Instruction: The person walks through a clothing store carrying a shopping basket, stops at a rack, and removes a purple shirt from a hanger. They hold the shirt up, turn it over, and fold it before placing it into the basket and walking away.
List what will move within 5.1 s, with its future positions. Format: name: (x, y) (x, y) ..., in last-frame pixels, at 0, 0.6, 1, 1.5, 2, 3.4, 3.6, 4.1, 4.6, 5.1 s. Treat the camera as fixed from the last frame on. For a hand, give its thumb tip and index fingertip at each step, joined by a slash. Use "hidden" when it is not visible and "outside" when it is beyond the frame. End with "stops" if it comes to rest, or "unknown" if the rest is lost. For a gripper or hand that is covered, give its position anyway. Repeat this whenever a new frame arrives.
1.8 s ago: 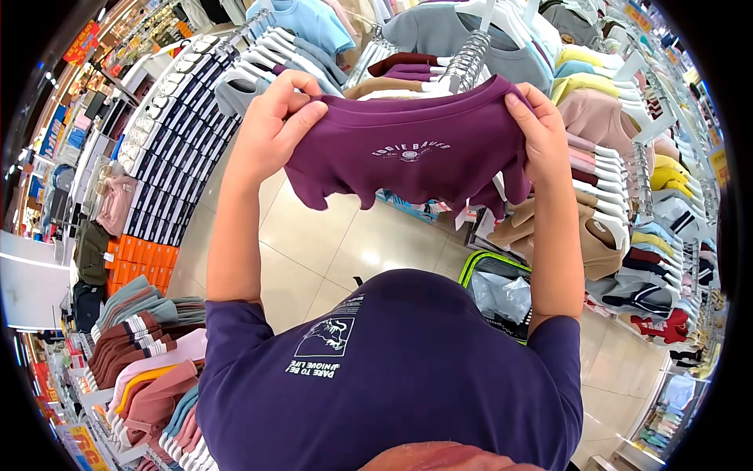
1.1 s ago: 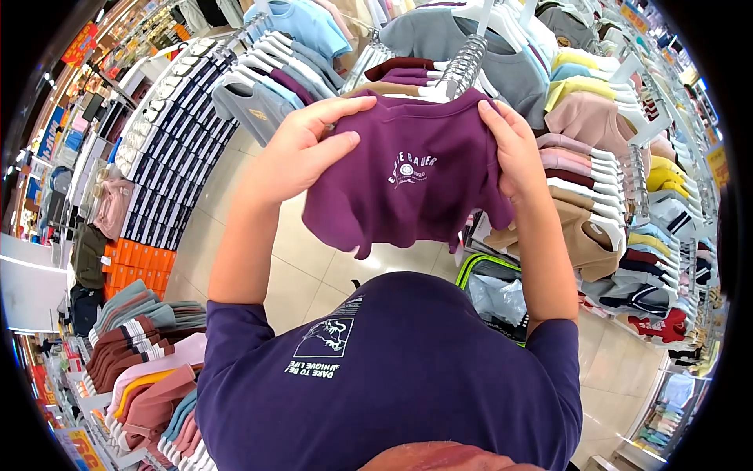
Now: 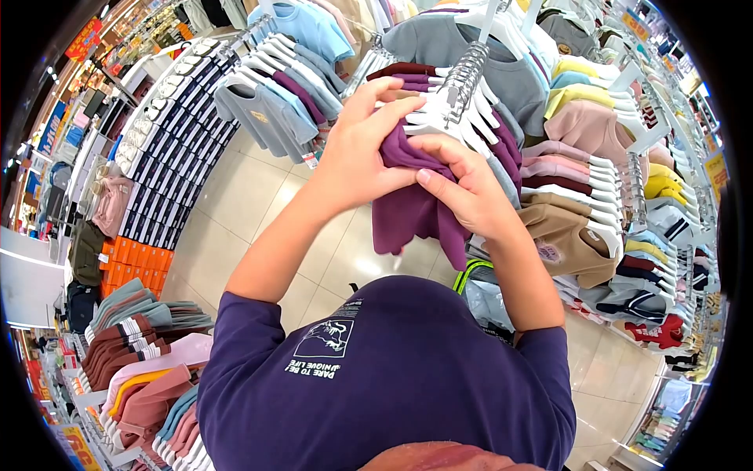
purple T-shirt: (418, 200) (390, 182) (446, 182) (454, 209) (420, 234) (390, 238) (385, 241) (414, 270) (465, 293) (466, 331)
left hand: (419, 163)/(426, 106) (397, 160)/(399, 142) (408, 159)/(400, 85) (397, 243)/(428, 224) (422, 237)/(426, 233) (380, 211)/(399, 213) (379, 212)/(392, 210) (426, 244)/(442, 248) (520, 338)/(531, 312) (540, 371)/(536, 348)
right hand: (424, 176)/(410, 146) (430, 162)/(423, 146) (434, 144)/(414, 134) (472, 141)/(449, 130) (439, 259)/(423, 183) (405, 212)/(388, 213) (409, 226)/(395, 235) (488, 271)/(459, 247) (528, 367)/(541, 332) (519, 374)/(525, 354)

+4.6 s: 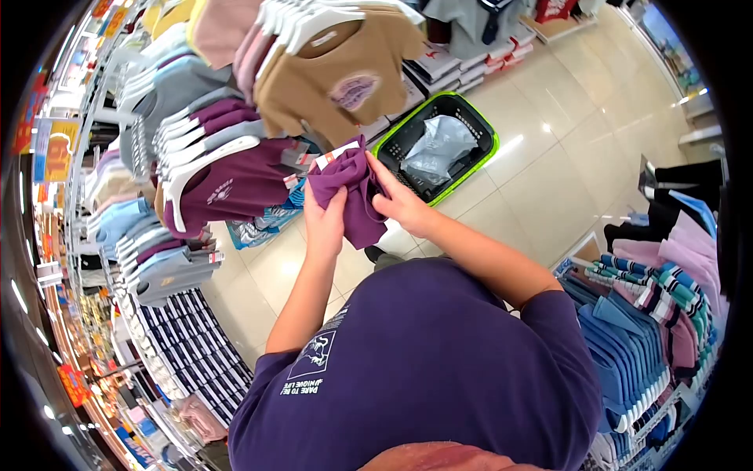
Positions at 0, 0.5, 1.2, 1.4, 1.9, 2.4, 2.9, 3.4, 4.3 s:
purple T-shirt: (349, 194) (409, 204) (481, 170) (480, 170) (481, 175) (452, 149) (422, 176) (425, 168) (425, 168)
left hand: (344, 187)/(327, 161) (431, 168)/(413, 155) (438, 146)/(431, 136) (440, 137)/(435, 131) (455, 132)/(447, 126) (431, 147)/(431, 141) (427, 152)/(420, 133) (432, 151)/(420, 133) (357, 246)/(344, 239)
right hand: (371, 197)/(369, 152) (437, 191)/(428, 168) (485, 141)/(482, 133) (485, 135)/(482, 131) (485, 136)/(481, 134) (460, 121)/(458, 114) (438, 158)/(440, 149) (444, 164)/(445, 161) (462, 176)/(466, 177)

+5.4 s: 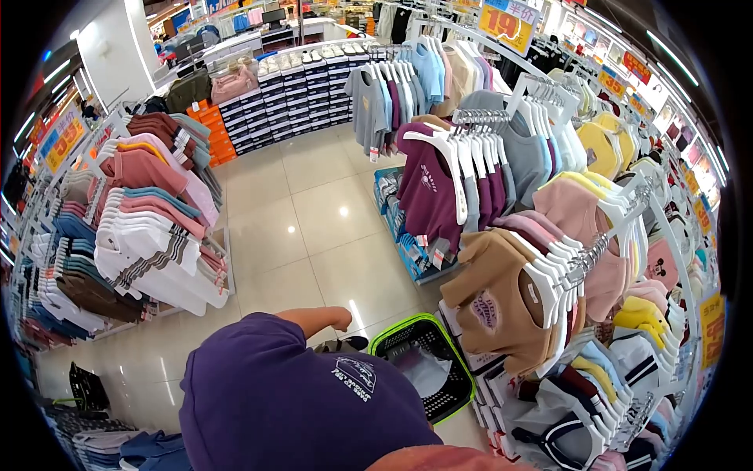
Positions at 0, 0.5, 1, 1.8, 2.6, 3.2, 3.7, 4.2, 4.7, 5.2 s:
purple T-shirt: (409, 359) (409, 359) (409, 359) (409, 359) (409, 359) (411, 364) (418, 378) (417, 391) (426, 407) (435, 424)
translucent plastic bag: (424, 370) (424, 370) (424, 370) (424, 370) (424, 370) (426, 373) (435, 392) (434, 412) (449, 440) (449, 451)
black and green shopping basket: (424, 367) (424, 367) (424, 367) (424, 367) (419, 376) (419, 379) (429, 395) (427, 410) (443, 428) (446, 440)
left hand: (344, 332)/(340, 327) (348, 331)/(345, 327) (341, 330)/(338, 327) (341, 328)/(340, 324) (289, 327)/(288, 324) (305, 305)/(304, 305) (328, 281)/(326, 280) (362, 306)/(362, 304) (372, 341)/(369, 337) (398, 378)/(400, 373)
right hand: (410, 421)/(413, 424) (416, 413)/(414, 416) (418, 407)/(418, 412) (405, 397)/(407, 400) (399, 325)/(403, 333) (400, 334)/(395, 340) (410, 366)/(404, 378) (412, 389)/(404, 398) (450, 422)/(437, 428) (488, 470)/outside

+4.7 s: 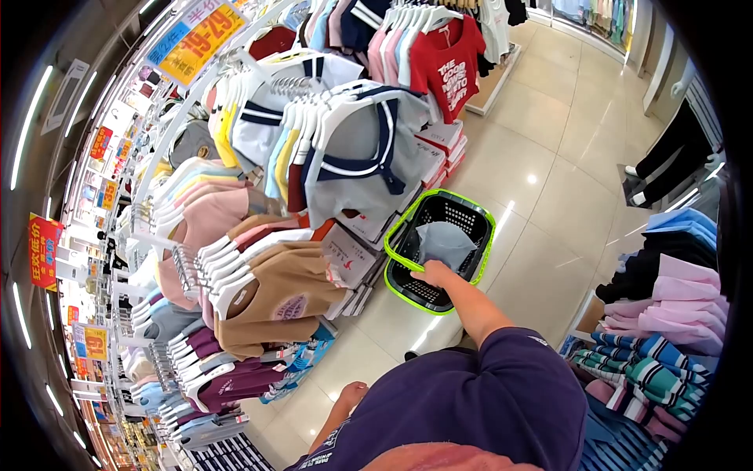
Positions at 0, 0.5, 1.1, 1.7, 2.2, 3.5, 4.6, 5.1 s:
purple T-shirt: (428, 277) (439, 260) (431, 263) (430, 269) (436, 276) (445, 269) hidden hidden
translucent plastic bag: (442, 245) (450, 244) (439, 250) (438, 254) (444, 259) (460, 258) (499, 172) (533, 132)
black and green shopping basket: (439, 251) (448, 246) (431, 247) (430, 256) (438, 266) (451, 264) (501, 174) (527, 126)
left hand: (368, 388)/(367, 390) (390, 350)/(388, 347) (402, 311)/(400, 309) (440, 309)/(435, 311) (454, 345)/(450, 349) (462, 328)/(460, 334) (526, 113)/(529, 121) (530, 100)/(538, 108)
right hand: (411, 276)/(428, 277) (440, 205)/(456, 212) (462, 171)/(473, 177) (489, 195)/(492, 207) (480, 187)/(485, 201) (521, 200)/(526, 201) (618, 143)/(614, 149) (615, 125)/(615, 130)

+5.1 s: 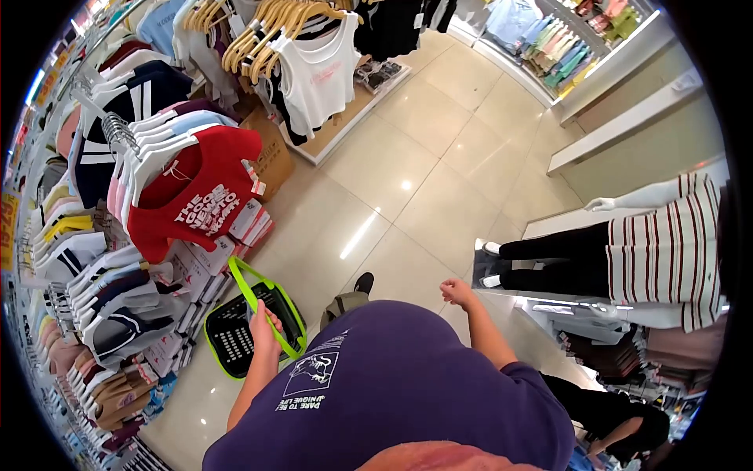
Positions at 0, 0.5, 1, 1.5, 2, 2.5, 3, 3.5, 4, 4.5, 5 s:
purple T-shirt: hidden (326, 276) hidden hidden hidden hidden hidden (514, 57) (520, 44) (509, 25) (497, 9)
translucent plastic bag: (276, 324) (329, 276) (374, 214) (412, 162) (445, 126) (485, 103) (502, 75) (513, 56) (519, 44) (510, 26) (498, 10)
black and green shopping basket: (252, 330) (324, 281) (383, 231) (415, 175) (444, 130) (486, 106) (504, 77) (515, 57) (522, 44) (511, 26) (500, 10)
left hand: (259, 301)/(268, 313) (296, 256)/(305, 269) (354, 177)/(358, 186) (430, 116)/(428, 123) (465, 102)/(461, 105) (482, 84)/(482, 86) (497, 60)/(498, 63) (505, 46)/(508, 49) (510, 35)/(513, 39) (506, 22)/(510, 25) (492, 6)/(495, 8)
right hand: (440, 287)/(441, 288) (472, 262)/(472, 266) (518, 233)/(516, 236) (534, 175)/(531, 179) (555, 170)/(554, 174) (567, 131)/(565, 134) (555, 86)/(553, 90) (561, 83)/(561, 86) (541, 46)/(541, 49) (516, 21)/(516, 23) (486, 4)/(487, 6)

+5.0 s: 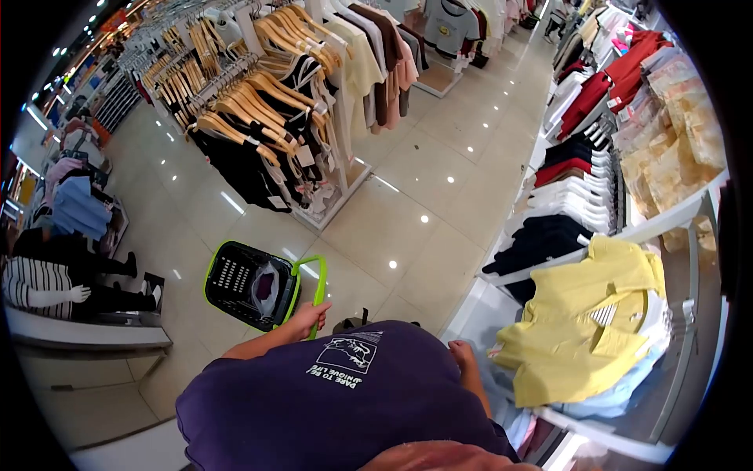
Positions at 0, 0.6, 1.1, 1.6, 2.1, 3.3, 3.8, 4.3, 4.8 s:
purple T-shirt: (265, 285) (339, 257) (403, 191) (464, 142) (474, 104) hidden hidden (428, 46) (404, 33)
translucent plastic bag: (265, 288) (340, 258) (404, 192) (463, 141) (478, 106) (465, 68) (444, 57) (429, 45) (404, 32)
black and green shopping basket: (252, 286) (326, 260) (391, 194) (463, 145) (475, 104) (466, 68) (445, 59) (431, 46) (408, 32)
left hand: (329, 305)/(320, 312) (389, 247)/(385, 255) (431, 184)/(432, 191) (472, 137)/(474, 143) (478, 105)/(482, 109) (470, 69)/(475, 71) (455, 58)/(461, 60) (438, 45)/(444, 46) (404, 33)/(410, 32)
right hand: (448, 342)/(447, 345) (489, 229)/(488, 233) (516, 197)/(516, 202) (527, 151)/(528, 157) (530, 130)/(531, 134) (489, 75)/(490, 77) (451, 57)/(452, 59) (421, 48)/(422, 50) (387, 36)/(387, 38)

